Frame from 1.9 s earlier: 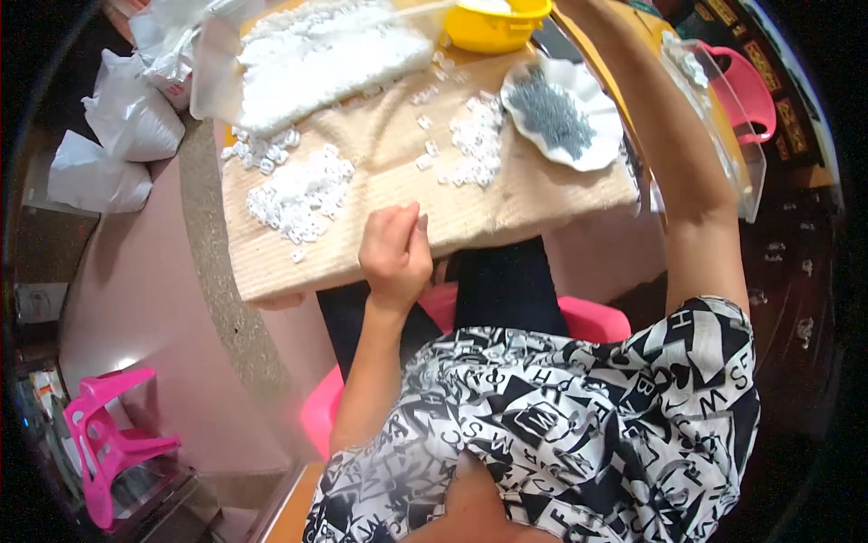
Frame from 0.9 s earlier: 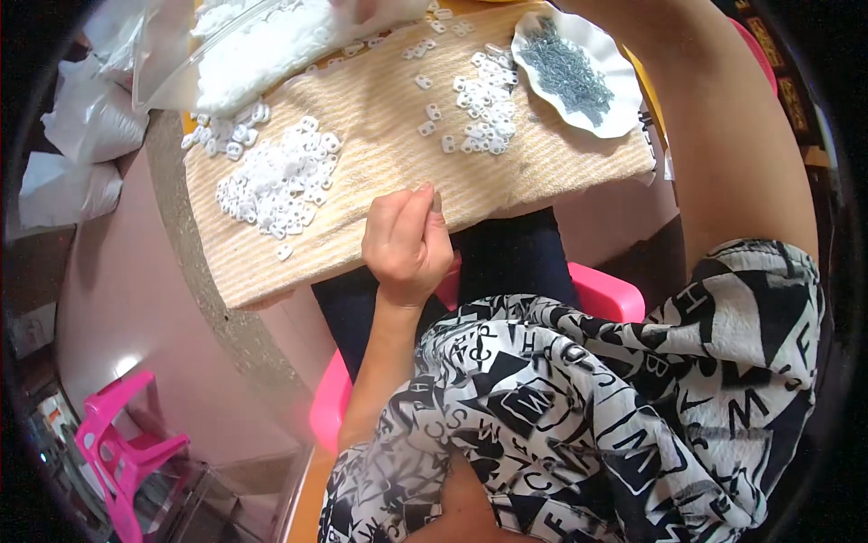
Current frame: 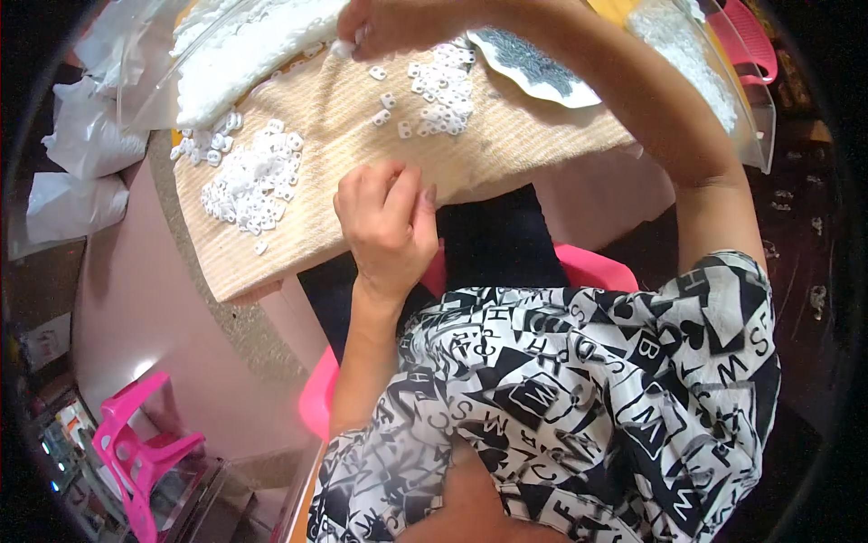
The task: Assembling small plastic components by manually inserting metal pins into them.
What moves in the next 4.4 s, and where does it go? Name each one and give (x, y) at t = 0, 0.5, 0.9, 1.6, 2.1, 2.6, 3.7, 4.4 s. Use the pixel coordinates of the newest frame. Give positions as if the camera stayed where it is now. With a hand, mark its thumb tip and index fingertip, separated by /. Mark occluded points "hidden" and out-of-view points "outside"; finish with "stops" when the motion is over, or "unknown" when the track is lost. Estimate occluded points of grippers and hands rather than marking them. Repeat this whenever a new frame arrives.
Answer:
white scalloped dish of metal pins: (536, 68) (536, 68) (536, 68) (526, 51) (534, 50) (534, 50) (543, 47) (554, 37)
beige striped towel: (355, 138) (355, 138) (355, 138) (355, 138) (355, 138) (355, 138) (355, 138) (367, 125)
left hand: (417, 194)/(409, 177) (417, 184)/(416, 171) (439, 140)/(440, 137) (488, 60)/(474, 50) (456, 195)/(469, 179) (448, 186)/(457, 181) (516, 101)/(534, 89) (516, 86)/(532, 80)
right hand: (355, 45)/(367, 44) (420, 77)/(417, 71) (486, 146)/(477, 137) (559, 48)/(550, 44) (489, 122)/(483, 110) (485, 122)/(486, 112) (608, 83)/(602, 73) (600, 92)/(592, 82)

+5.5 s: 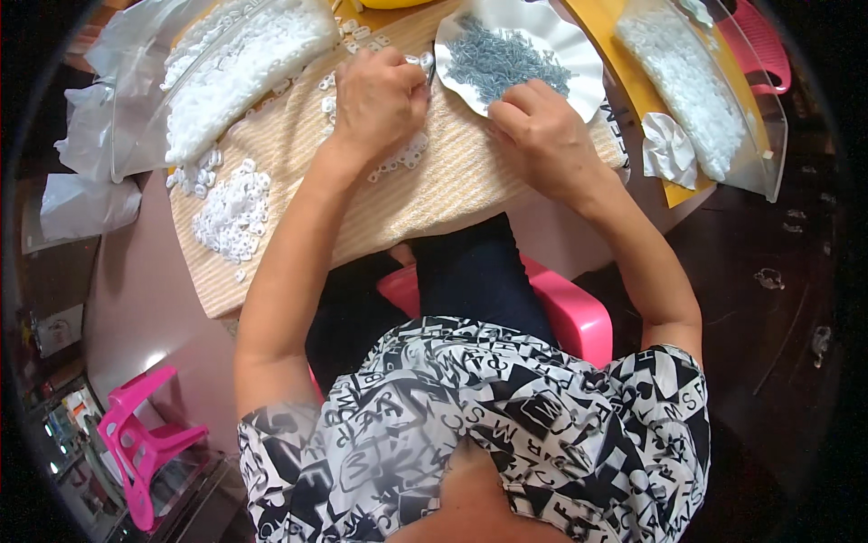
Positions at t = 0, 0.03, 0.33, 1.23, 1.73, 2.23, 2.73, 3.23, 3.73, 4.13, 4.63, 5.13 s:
beige striped towel: (373, 176) (373, 176) (373, 176) (373, 176) (373, 176) (373, 176) (373, 176) (373, 176) (363, 171) (361, 179) (339, 183) (339, 183)
left hand: (423, 85)/(420, 80) (418, 84)/(415, 80) (386, 92)/(385, 88) (375, 155)/(374, 142) (401, 127)/(404, 108) (408, 180)/(407, 144) (246, 146)/(239, 120) (222, 112)/(220, 95) (288, 115)/(291, 87) (330, 129)/(327, 110) (214, 138)/(243, 122) (181, 166)/(178, 159)
right hand: (503, 128)/(505, 119) (505, 128)/(506, 119) (477, 103)/(467, 99) (428, 86)/(428, 81) (536, 63)/(516, 58) (433, 68)/(423, 62) (377, 35)/(374, 33) (373, 37)/(368, 31) (380, 40)/(375, 35) (389, 38)/(384, 33) (264, 136)/(241, 131) (348, 57)/(338, 52)

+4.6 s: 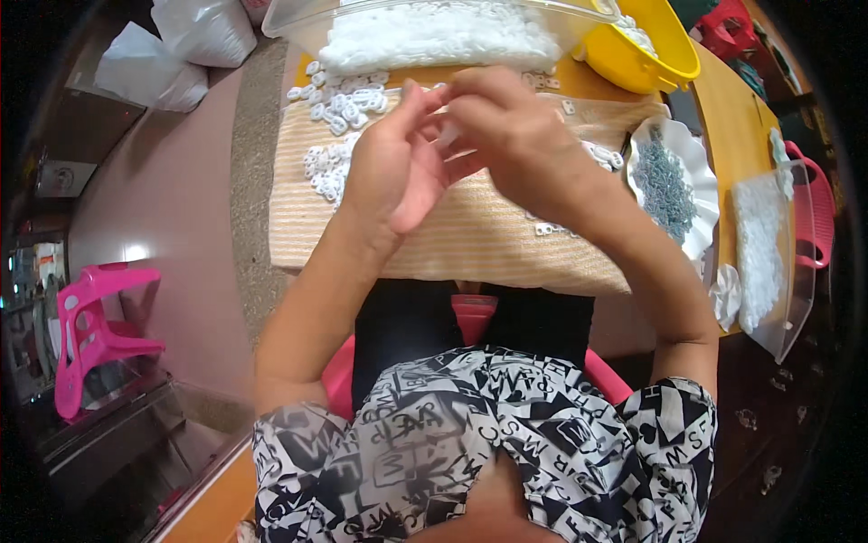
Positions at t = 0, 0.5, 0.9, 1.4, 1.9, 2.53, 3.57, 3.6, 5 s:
clear plastic bin of white parts: (441, 27) (441, 27) (441, 27) (441, 27) outside (441, 2) (436, 17) stops
left hand: (414, 90)/(455, 96) (314, 88)/(312, 78) (323, 102)/(321, 80) (380, 49)/outside (357, 12)/(342, 2) (362, 9)/(349, 0) (383, 168)/(396, 148) (354, 148)/(362, 128) (494, 122)/(504, 115)
right hand: (481, 128)/(463, 108) (567, 104)/(560, 93) (561, 95)/(559, 83) (559, 99)/(548, 80) (568, 99)/(563, 87) (564, 76)/(553, 61) (501, 188)/(488, 183) (514, 182)/(504, 175) (572, 125)/(563, 111)

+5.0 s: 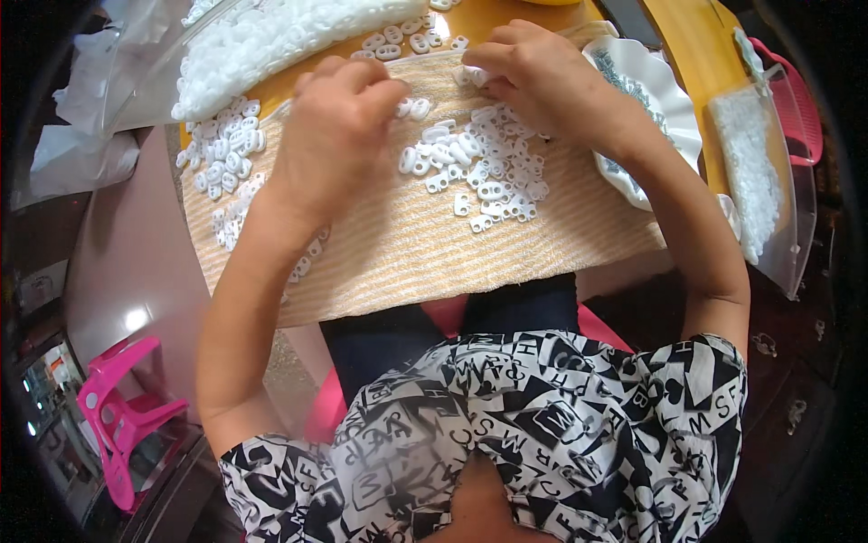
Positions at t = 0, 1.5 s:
left hand: (390, 110)/(399, 97) (437, 107)/(449, 104)
right hand: (495, 79)/(479, 65) (682, 97)/(675, 81)

